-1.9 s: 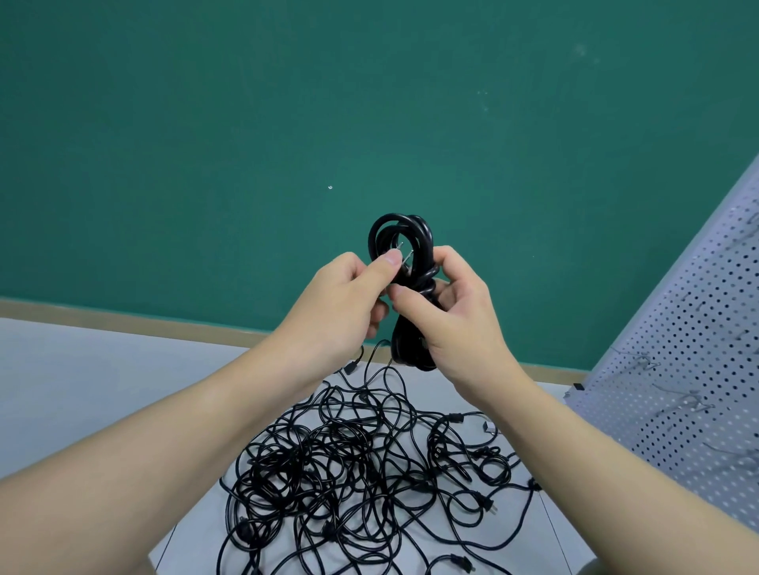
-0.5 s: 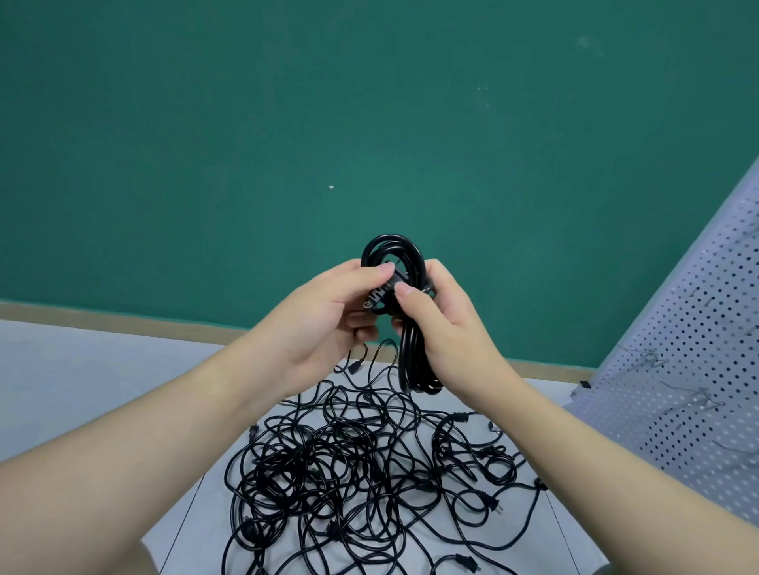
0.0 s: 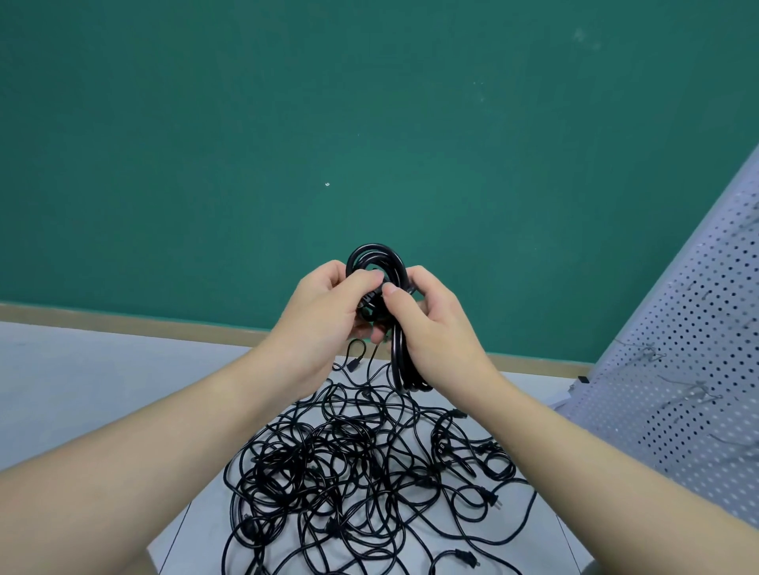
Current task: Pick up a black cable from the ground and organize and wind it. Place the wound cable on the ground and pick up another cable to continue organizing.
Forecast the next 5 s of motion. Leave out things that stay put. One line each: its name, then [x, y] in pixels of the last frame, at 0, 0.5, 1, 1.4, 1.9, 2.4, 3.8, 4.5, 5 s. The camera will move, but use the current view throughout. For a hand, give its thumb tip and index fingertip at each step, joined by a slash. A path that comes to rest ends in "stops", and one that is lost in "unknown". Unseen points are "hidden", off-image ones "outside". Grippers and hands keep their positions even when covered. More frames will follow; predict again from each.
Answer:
bundled black power cable: [393, 308] [396, 307] [394, 301] [380, 305] [393, 308] [404, 312] [542, 502] [556, 513] [546, 505]
left hand: [379, 272]/[371, 283] [385, 281]/[378, 285] [384, 269]/[377, 282] [372, 264]/[362, 283] [378, 288]/[377, 295] [392, 292]/[387, 300] [520, 520]/[524, 518] [536, 558]/[555, 541] [488, 493]/[508, 489]
right hand: [386, 284]/[379, 292] [390, 287]/[380, 292] [386, 283]/[384, 291] [363, 301]/[373, 293] [377, 310]/[390, 283] [393, 314]/[397, 272] [534, 523]/[542, 523] [566, 544]/[567, 537] [532, 467]/[560, 475]

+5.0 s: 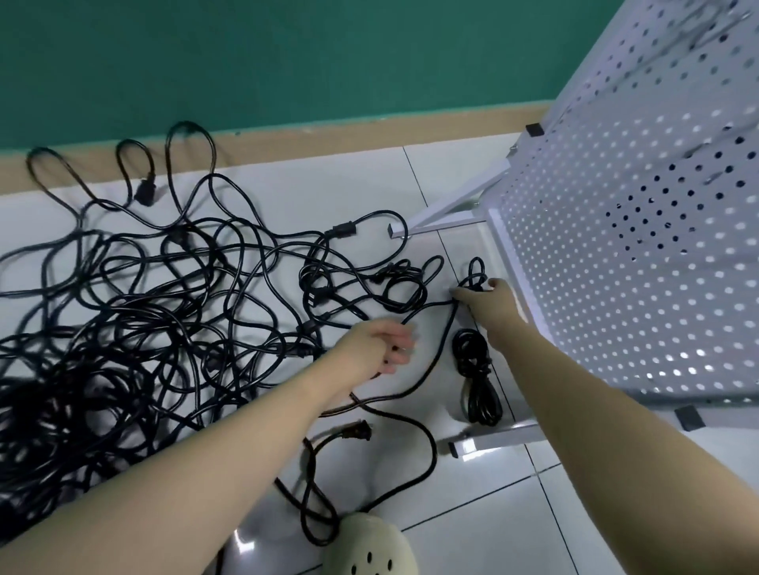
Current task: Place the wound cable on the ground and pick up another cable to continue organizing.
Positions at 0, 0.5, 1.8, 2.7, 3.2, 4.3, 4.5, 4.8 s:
long black power cable: [472, 282] [419, 247] hidden hidden hidden hidden hidden hidden
left hand: [382, 350]/[411, 337] [391, 309]/[365, 267] unknown
right hand: [448, 287]/[487, 282] [415, 259]/[411, 258] unknown

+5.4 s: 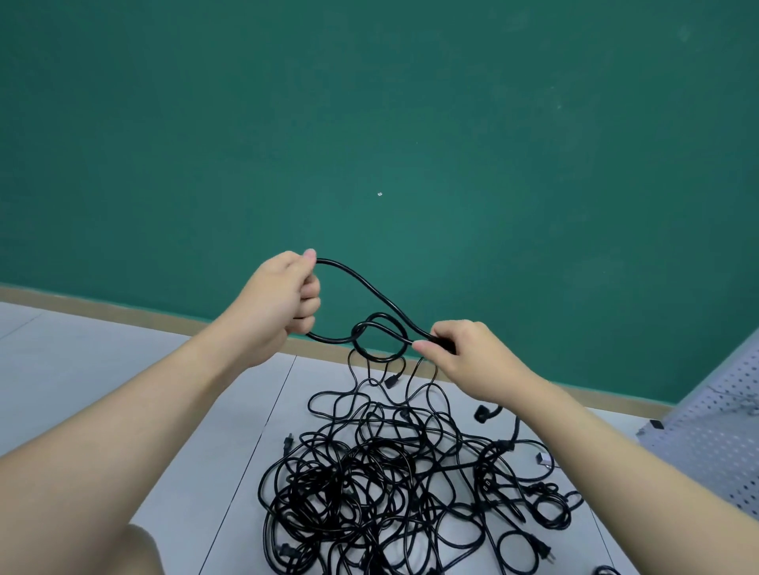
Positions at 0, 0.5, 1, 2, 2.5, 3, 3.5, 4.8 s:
long black power cable: [379, 322] [384, 300] [391, 297] [441, 303] [473, 338] [478, 354] [431, 350] [534, 341]
left hand: [311, 256]/[294, 276] [373, 291]/[394, 302] [346, 315]/[364, 321] [403, 365]/[401, 351] [490, 439]/[466, 432] [481, 399]/[460, 409] [398, 298]/[380, 313] [468, 396]/[439, 416]
right hand: [416, 342]/[448, 363] [418, 305]/[432, 344] [467, 308]/[476, 342] [459, 304]/[449, 312] [462, 296]/[450, 305] [474, 294]/[456, 301] [435, 332]/[430, 372] [513, 308]/[517, 313]

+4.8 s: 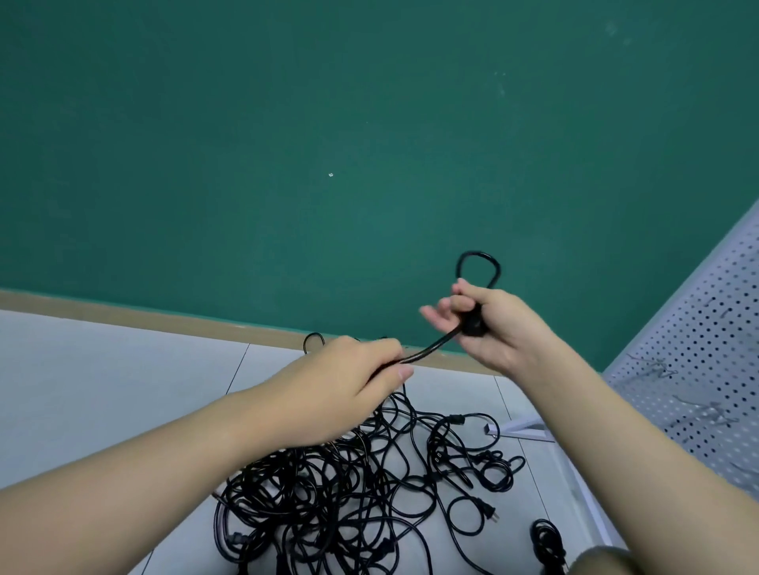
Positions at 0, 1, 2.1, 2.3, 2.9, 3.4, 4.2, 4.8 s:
long black power cable: [470, 313] [375, 329] [382, 344] [405, 314] [407, 314] [461, 292] [390, 328] [390, 356]
left hand: [407, 366]/[379, 387] [363, 301]/[344, 313] [350, 262]/[322, 302] [332, 270]/[335, 312] [381, 341]/[368, 371] [354, 322]/[320, 368] [380, 299]/[343, 324] [364, 297]/[337, 339]
right hand: [454, 284]/[457, 288] [353, 349]/[369, 363] [340, 359]/[353, 377] [370, 314]/[384, 324] [382, 310]/[369, 322] [443, 279]/[437, 284] [336, 343]/[359, 360] [366, 377]/[358, 391]

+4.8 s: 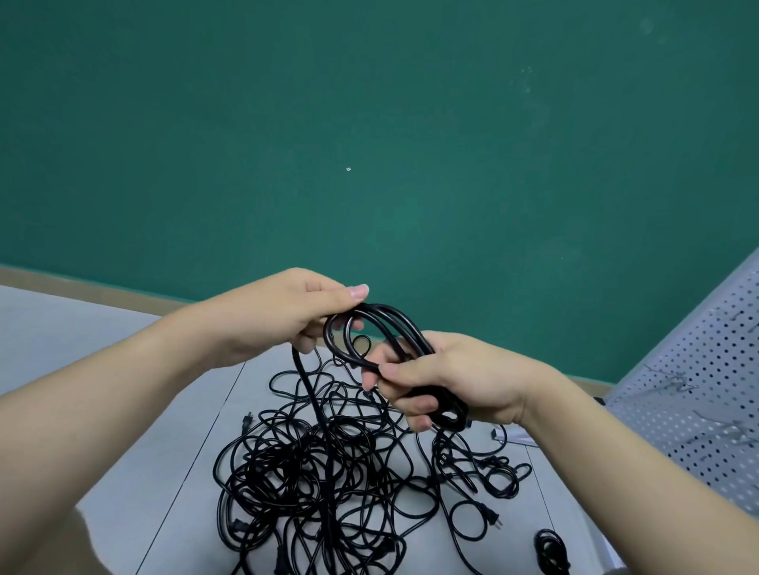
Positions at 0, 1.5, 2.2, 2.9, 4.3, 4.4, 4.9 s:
long black power cable: [403, 353] [452, 299] [498, 296] [431, 327] [476, 299] [468, 302] [453, 311]
left hand: [380, 292]/[350, 333] [394, 316]/[377, 356] [390, 329]/[351, 366] [385, 316]/[375, 334] [359, 289]/[347, 350] [360, 291]/[339, 344] [423, 326]/[392, 378]
right hand: [379, 374]/[369, 388] [424, 297]/[406, 304] [477, 276]/[482, 280] [390, 280]/[398, 328] [434, 302]/[432, 291] [430, 311]/[425, 303] [405, 318]/[397, 318]

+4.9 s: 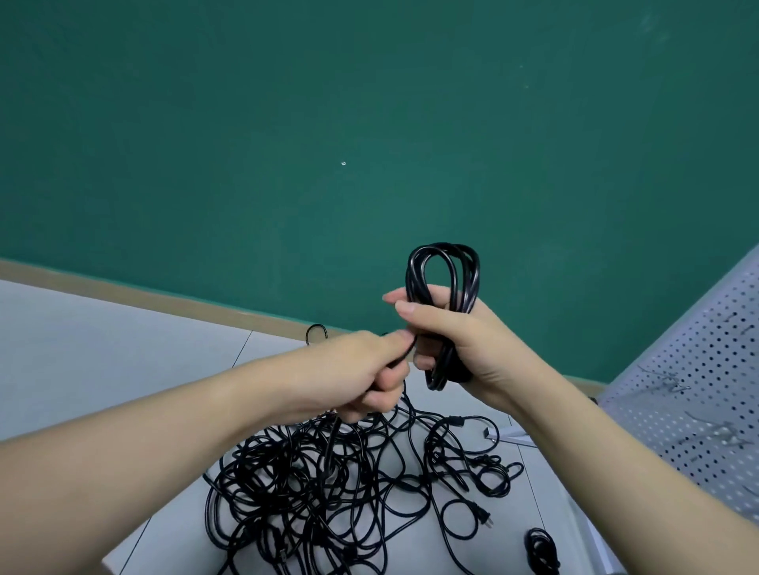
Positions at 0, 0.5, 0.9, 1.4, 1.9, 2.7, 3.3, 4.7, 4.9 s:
long black power cable: [446, 308] [492, 293] [496, 292] [441, 299] [396, 338] [371, 352] [378, 355] [413, 324] [422, 323]
left hand: [415, 324]/[382, 376] [413, 349]/[363, 390] [367, 309]/[336, 329] [400, 300]/[384, 309] [401, 294]/[359, 280] [386, 297]/[352, 318] [406, 301]/[376, 308] [408, 351]/[355, 420] [414, 357]/[360, 427]
right hand: [396, 315]/[388, 315] [452, 271]/[489, 286] [485, 232]/[482, 274] [429, 230]/[400, 284] [363, 368]/[343, 346] [337, 358]/[346, 373] [333, 359]/[329, 362] [372, 319]/[400, 331] [384, 307]/[390, 322]

